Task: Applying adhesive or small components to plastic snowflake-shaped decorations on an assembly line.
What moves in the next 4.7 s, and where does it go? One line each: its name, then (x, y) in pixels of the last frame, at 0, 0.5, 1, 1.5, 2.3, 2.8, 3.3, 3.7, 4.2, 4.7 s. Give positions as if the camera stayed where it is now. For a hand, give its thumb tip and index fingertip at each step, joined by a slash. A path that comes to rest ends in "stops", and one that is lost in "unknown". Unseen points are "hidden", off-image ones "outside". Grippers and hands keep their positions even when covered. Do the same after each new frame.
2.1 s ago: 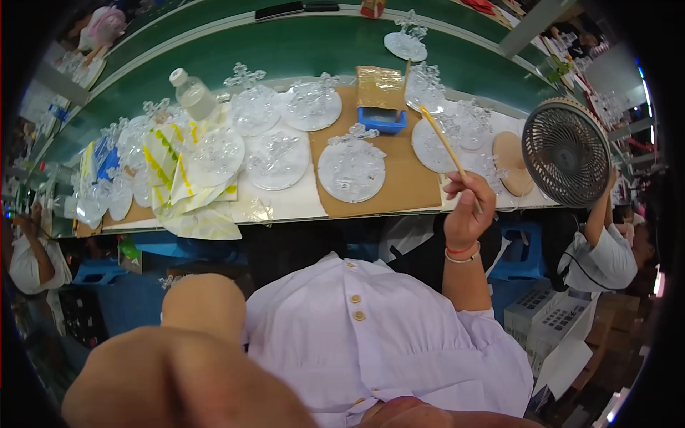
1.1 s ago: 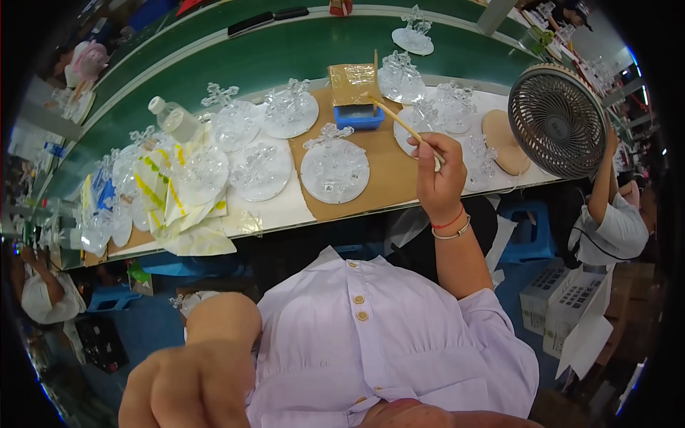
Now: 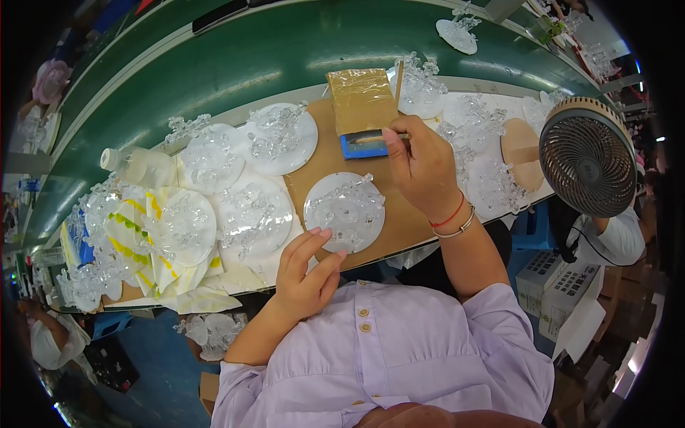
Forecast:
thin wooden glue stick: (381, 137) (377, 134) (379, 135) (405, 144) (415, 267) (382, 256) (377, 233) (377, 235) (384, 233) (366, 235)
left hand: (329, 262)/(341, 254) (329, 263)/(342, 251) (330, 245)/(334, 228) (326, 222)/(332, 207) (321, 219)/(326, 203) (320, 220)/(325, 204) (323, 219)/(329, 204) stops
right hand: (386, 132)/(393, 130) (373, 125)/(389, 128) (375, 127)/(393, 131) (414, 134)/(426, 140) (425, 282)/(434, 275) (387, 286)/(400, 281) (383, 261)/(390, 259) (402, 248)/(404, 240) (420, 244)/(419, 246) (391, 242)/(388, 237)

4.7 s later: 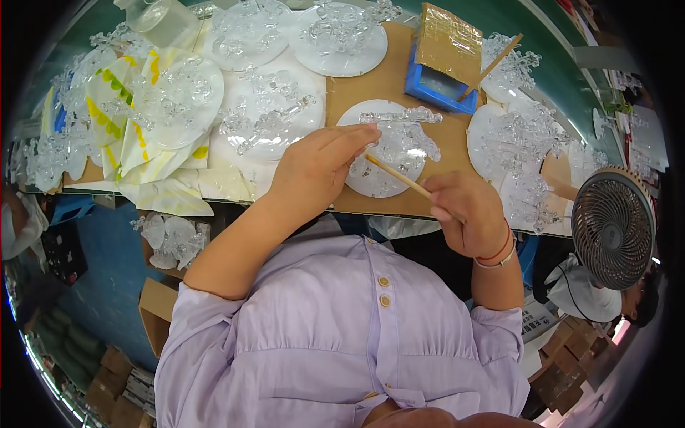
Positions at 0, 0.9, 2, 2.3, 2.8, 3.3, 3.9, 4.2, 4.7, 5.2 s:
thin wooden glue stick: (408, 182) (396, 166) (434, 172) (429, 178) (433, 187) (453, 188) (494, 118) (467, 96) (530, 194) (447, 214)
right hand: (431, 202)/(435, 196) (387, 180)/(402, 167) (446, 177)/(446, 176) (439, 186)/(445, 185) (442, 202)/(452, 200) (475, 196)/(477, 204) (508, 132)/(520, 131) (473, 100)/(487, 99) (569, 251)/(568, 245) (451, 245)/(469, 247)

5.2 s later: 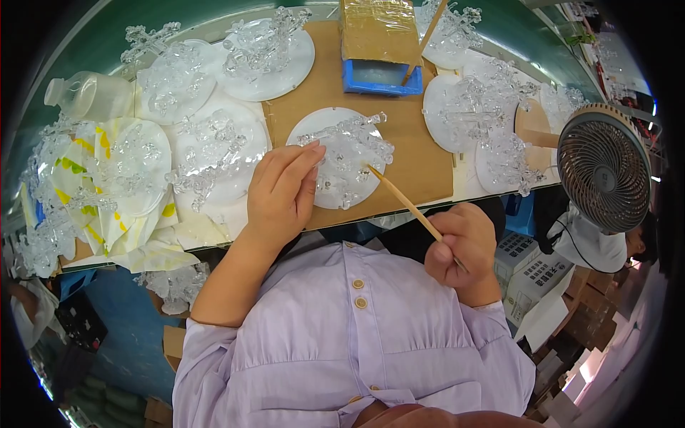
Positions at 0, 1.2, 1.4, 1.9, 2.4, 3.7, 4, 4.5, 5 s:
thin wooden glue stick: (414, 211) (402, 184) (410, 178) (415, 170) (426, 168) (433, 165) (432, 193) (404, 217) (377, 226)
left hand: (312, 167)/(320, 148) (313, 167)/(320, 147) (311, 166)/(320, 148) (304, 166)/(315, 149) (300, 166)/(308, 146) (290, 160)/(294, 138) (291, 159)/(296, 138) (293, 159)/(298, 138) (296, 157)/(302, 138)
right hand: (425, 242)/(445, 239) (418, 191)/(427, 193) (426, 183)/(436, 182) (422, 175)/(431, 166) (417, 170)/(428, 165) (431, 168)/(440, 161) (433, 199)/(439, 195) (401, 246)/(414, 239) (377, 268)/(389, 260)

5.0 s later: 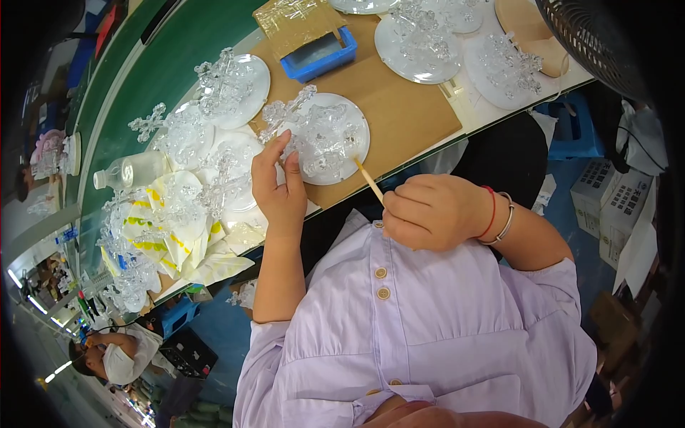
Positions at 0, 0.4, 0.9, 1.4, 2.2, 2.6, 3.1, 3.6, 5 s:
thin wooden glue stick: (374, 185) (378, 181) (405, 131) (411, 144) (408, 155) (407, 140) (404, 177) (394, 185) (406, 146)
clear cross ornament on white round base: (320, 137) (321, 138) (321, 148) (319, 147) (317, 144) (321, 147) (328, 145) (333, 140) (332, 147)
left hand: (293, 153)/(287, 137) (294, 155)/(289, 137) (305, 174)/(297, 159) (300, 181)/(293, 154) (320, 175)/(304, 162) (329, 180)/(311, 165) (338, 177)/(321, 164) (345, 172)/(332, 159) (314, 187)/(293, 158)
right hand: (392, 227)/(396, 215) (392, 208)/(395, 202) (418, 113)/(415, 117) (421, 131)/(423, 134) (409, 158)/(424, 154) (411, 139)/(422, 139) (407, 192)/(423, 187) (397, 203)/(409, 191) (415, 155)/(420, 146)

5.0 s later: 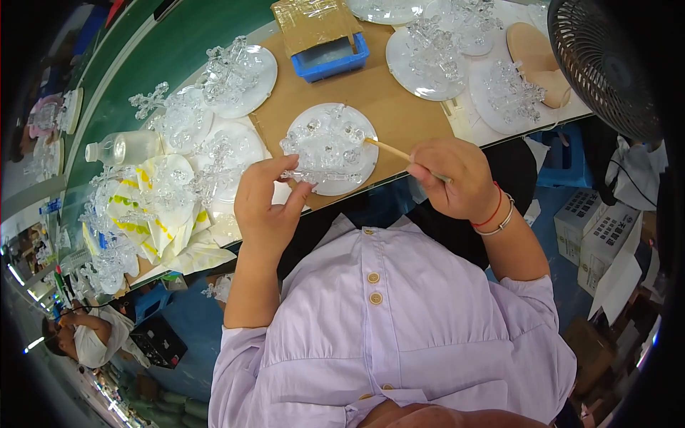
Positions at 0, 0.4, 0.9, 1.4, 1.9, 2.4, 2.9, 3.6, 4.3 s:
thin wooden glue stick: (405, 156) (404, 165) (391, 190) (453, 145) (445, 76) (347, 52) (391, 59) (408, 165) (403, 153)
clear cross ornament on white round base: (331, 149) (331, 149) (330, 147) (313, 138) (330, 134) (323, 136) stops
left hand: (307, 186)/(291, 154) (312, 182)/(290, 127) (309, 179)/(286, 129) (303, 154)/(263, 133) (320, 166)/(293, 136) (317, 168)/(296, 143) (323, 170)/(298, 147) (316, 167)/(288, 145) (316, 167)/(291, 146)
right hand: (411, 166)/(418, 158) (413, 183)/(418, 175) (399, 229)/(410, 215) (461, 177)/(468, 172) (482, 91)/(471, 85) (353, 53)/(359, 45) (409, 64)/(412, 58) (423, 176)/(427, 170) (417, 162)/(419, 158)

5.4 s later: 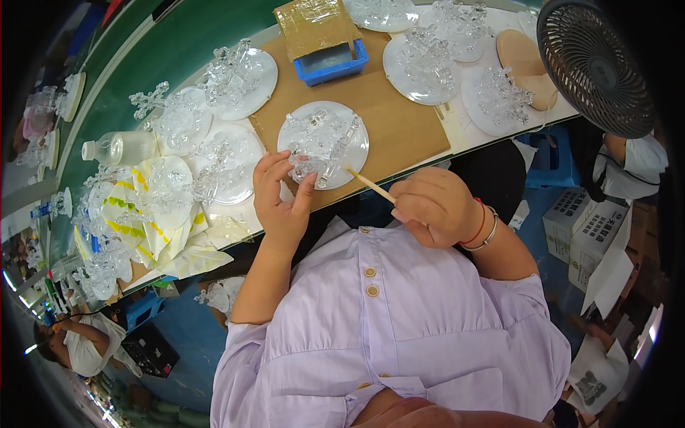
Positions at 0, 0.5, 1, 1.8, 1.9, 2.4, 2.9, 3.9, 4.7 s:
thin wooden glue stick: (377, 189) (396, 163) (380, 188) (379, 192) (382, 193) (396, 150) (389, 197) (384, 202) (471, 153)
left hand: (312, 175)/(294, 163) (316, 187)/(302, 169) (320, 191)/(310, 172) (334, 193)/(323, 161) (333, 192)/(324, 162) (337, 190)/(327, 163) (338, 189)/(329, 161) (305, 182)/(303, 154) (293, 148)/(305, 131)
right hand: (397, 208)/(400, 206) (410, 177)/(414, 173) (401, 209)/(400, 207) (394, 215)/(395, 210) (396, 213)/(397, 211) (410, 161)/(413, 157) (409, 216)/(413, 216) (404, 225)/(404, 223) (490, 193)/(499, 180)

